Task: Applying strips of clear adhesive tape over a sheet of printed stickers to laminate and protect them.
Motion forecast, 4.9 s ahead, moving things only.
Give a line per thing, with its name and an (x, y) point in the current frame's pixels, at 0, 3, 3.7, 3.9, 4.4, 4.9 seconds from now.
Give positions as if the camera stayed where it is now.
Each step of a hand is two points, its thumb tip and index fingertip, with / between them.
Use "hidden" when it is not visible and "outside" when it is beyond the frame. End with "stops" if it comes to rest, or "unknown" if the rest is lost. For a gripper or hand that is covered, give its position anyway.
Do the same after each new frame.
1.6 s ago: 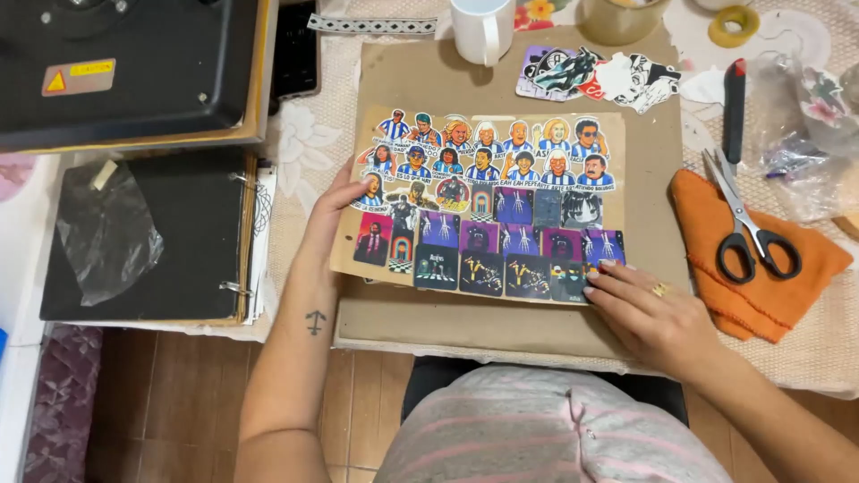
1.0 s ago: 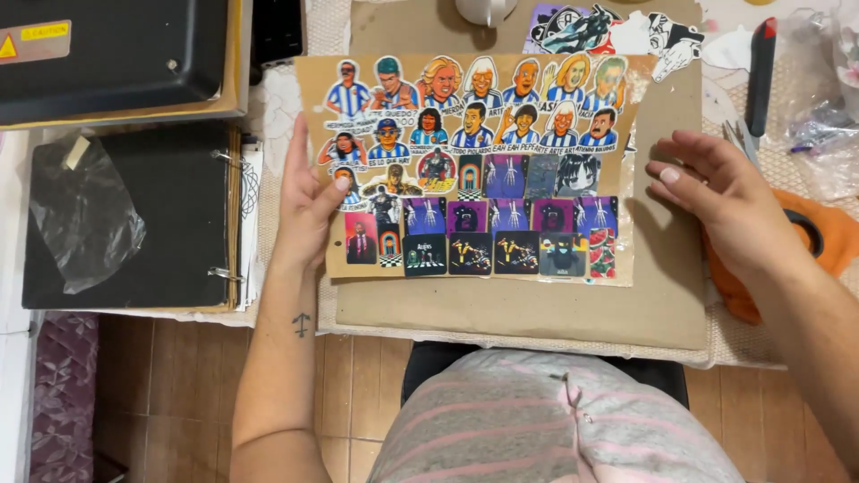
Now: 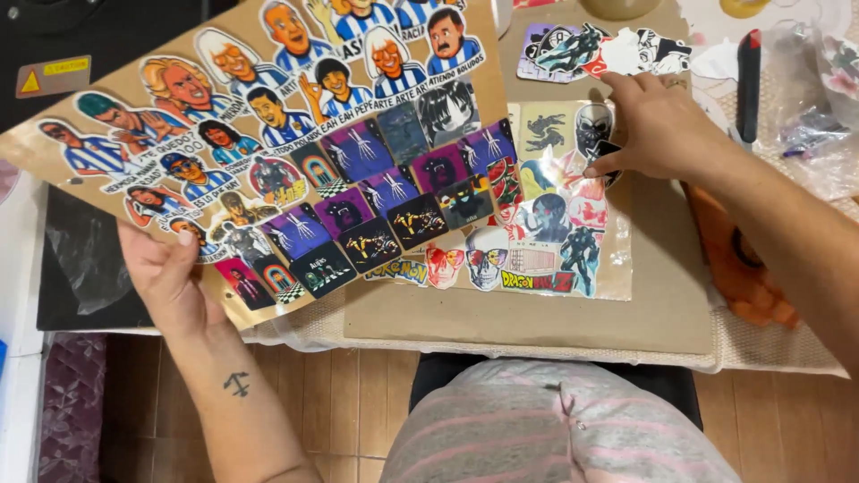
brown sheet with footballer and album-cover stickers: (302, 154) (452, 172) (552, 142) (672, 124) (535, 208) (530, 200)
left hand: (191, 234)/(130, 179) (337, 210)/(288, 170) (436, 213)/(439, 84) (424, 186)/(371, 104) (365, 191)/(341, 143) (382, 199)/(317, 153)
right hand: (591, 175)/(601, 76) outside (487, 151)/(499, 134) (678, 106)/(633, 93) (689, 197)/(665, 173) (648, 202)/(693, 132)

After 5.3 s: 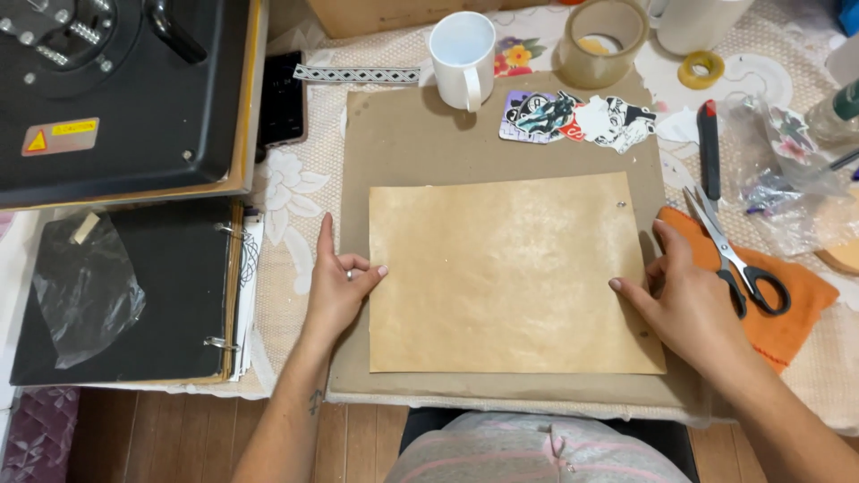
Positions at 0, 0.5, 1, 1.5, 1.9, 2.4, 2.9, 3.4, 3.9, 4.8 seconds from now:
brown sheet with footballer and album-cover stickers: (510, 276) (541, 276) stops
wide roll of clear tape: (601, 43) (598, 39) (647, 90) (624, 215) (623, 213) (620, 207) (623, 206) (607, 211) (589, 251) (581, 240)
left hand: (383, 269)/(324, 216) (456, 325)/(430, 217) (486, 287)/(452, 189) (545, 239)/(511, 181) (554, 253)/(522, 207) (542, 244)/(508, 198) (548, 239)/(508, 186) (536, 224)/(489, 161) (526, 224)/(486, 168) (523, 215)/(486, 162)
right hand: (619, 285)/(659, 224) (591, 88)/(603, 49) (628, 155)/(638, 153) (602, 267)/(599, 245) (596, 263)/(598, 244) (592, 245)/(598, 235) (593, 247)/(597, 234) (581, 260)/(592, 234) (566, 305)/(593, 227) (589, 279)/(586, 220)

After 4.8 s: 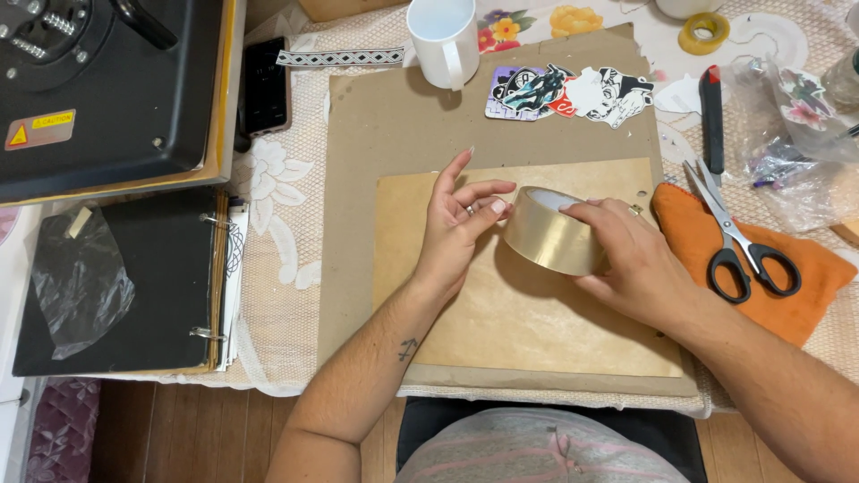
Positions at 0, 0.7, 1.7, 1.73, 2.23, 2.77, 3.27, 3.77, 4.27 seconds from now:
wide roll of clear tape: (557, 231) (550, 232) (579, 228) (579, 228) (579, 231) (570, 221) (529, 198) (504, 89) (548, 158)
left hand: (501, 206)/(465, 151) (499, 206)/(463, 153) (496, 209)/(463, 146) (495, 206)/(463, 146) (516, 217)/(459, 147) (502, 208)/(438, 146) (456, 166)/(376, 84) (414, 81)/(323, 20) (464, 155)/(378, 77)
right hand: (574, 272)/(567, 210) (563, 275)/(566, 218) (618, 250)/(592, 197) (618, 249)/(593, 197) (615, 248)/(591, 205) (603, 255)/(597, 204) (563, 237)/(570, 166) (492, 142)/(556, 53) (558, 180)/(581, 136)

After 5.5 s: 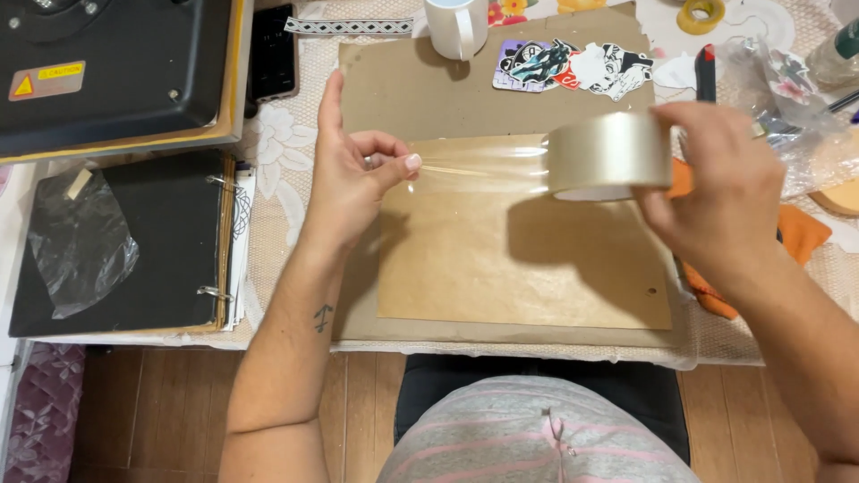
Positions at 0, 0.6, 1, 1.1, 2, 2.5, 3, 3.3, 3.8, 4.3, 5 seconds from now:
wide roll of clear tape: (609, 156) (617, 235) (532, 225) (520, 219) (566, 205) (591, 192) (652, 167) (642, 190) (651, 183) stops
left hand: (420, 159)/(337, 74) (481, 154)/(416, 23) (380, 187)/(317, 98) (369, 184)/(305, 98) (392, 183)/(320, 107) (368, 183)/(292, 116) (371, 174)/(303, 107) (357, 184)/(288, 120) (353, 187)/(286, 122) (355, 195)/(293, 136) (348, 179)/(282, 125)
right hand: (642, 169)/(651, 116) (648, 224)/(640, 206) (559, 218)/(549, 209) (548, 211)/(537, 208) (594, 214)/(608, 174) (652, 189)/(622, 161) (698, 177)/(703, 125) (692, 192)/(654, 150) (708, 189)/(652, 155) (684, 205)/(679, 151) (671, 226)/(701, 162)

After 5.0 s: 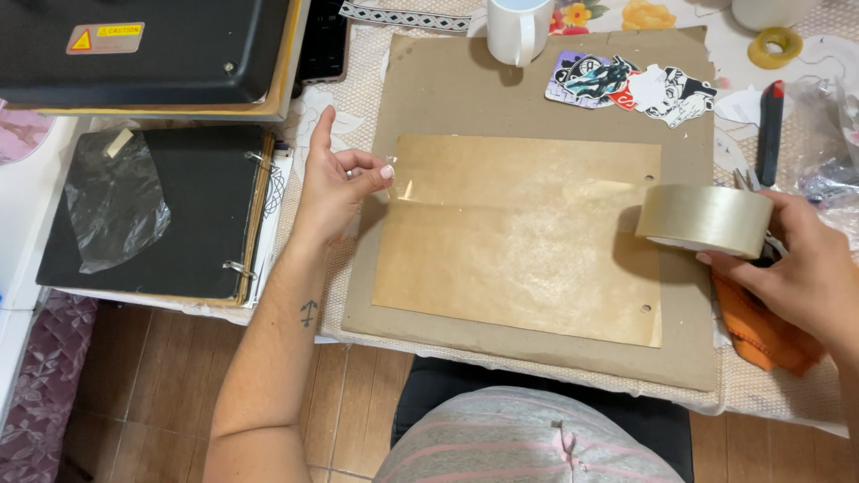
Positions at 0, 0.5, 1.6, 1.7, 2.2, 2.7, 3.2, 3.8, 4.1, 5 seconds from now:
wide roll of clear tape: (703, 220) (768, 193) (731, 152) (722, 138) (716, 144) (725, 156) (733, 155) (727, 156) (729, 152) (705, 144)
left hand: (388, 173)/(329, 110) (389, 152)/(335, 92) (399, 137)/(343, 97) (398, 138)/(344, 97) (401, 146)/(342, 98) (394, 133)/(329, 84) (403, 135)/(339, 88) (392, 134)/(337, 87) (397, 136)/(339, 88) (405, 141)/(346, 87)
right hand: (712, 263)/(752, 202) (783, 232)/(824, 156) (751, 190)/(751, 119) unknown

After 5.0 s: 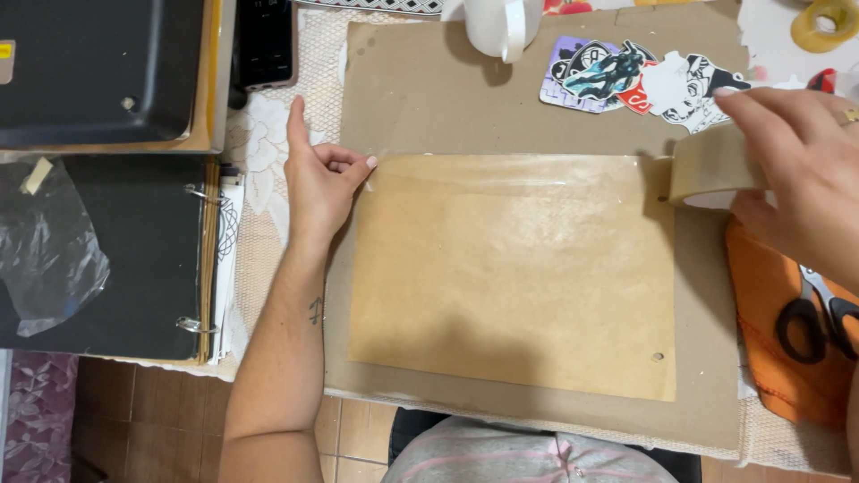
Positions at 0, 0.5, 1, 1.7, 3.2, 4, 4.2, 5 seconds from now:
wide roll of clear tape: (732, 166) (736, 166) (736, 166) (736, 166) (744, 157) (746, 162) (749, 162) (785, 176)
left hand: (372, 161)/(295, 99) (370, 161)/(298, 98) (350, 157)/(287, 96) (367, 216)/(290, 107) (631, 274)/(597, 172) (642, 291)/(636, 178) (648, 291)/(656, 181) (635, 290)/(689, 170)
right hand: (753, 190)/(727, 96) (477, 244)/(451, 199) (408, 202)/(391, 164) (410, 195)/(380, 156) (775, 193)/(776, 110) (761, 198)/(786, 107) (774, 200)/(787, 106) (816, 210)/(857, 108)

